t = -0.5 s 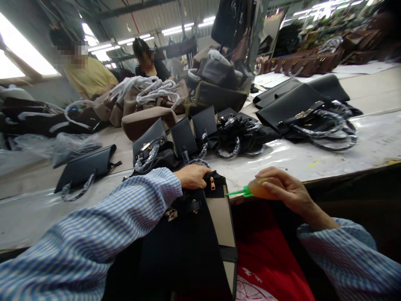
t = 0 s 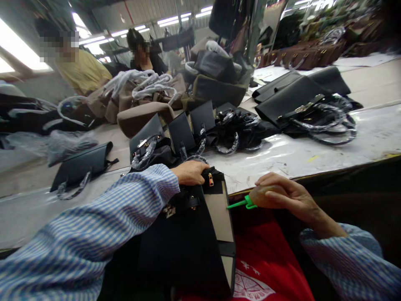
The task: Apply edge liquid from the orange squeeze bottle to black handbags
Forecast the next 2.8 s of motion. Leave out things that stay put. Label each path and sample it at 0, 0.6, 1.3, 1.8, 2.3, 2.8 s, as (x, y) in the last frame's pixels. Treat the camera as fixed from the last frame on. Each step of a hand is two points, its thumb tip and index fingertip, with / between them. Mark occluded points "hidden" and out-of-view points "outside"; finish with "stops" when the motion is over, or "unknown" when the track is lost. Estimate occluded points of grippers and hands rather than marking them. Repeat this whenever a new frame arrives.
orange squeeze bottle with green nozzle: (264, 197) (268, 207) (271, 217) (273, 225) (276, 235) (274, 234)
right hand: (265, 192)/(260, 188) (271, 206)/(266, 200) (274, 217)/(269, 212) (276, 226)/(270, 218) (279, 231)/(272, 225) (277, 234)/(271, 229)

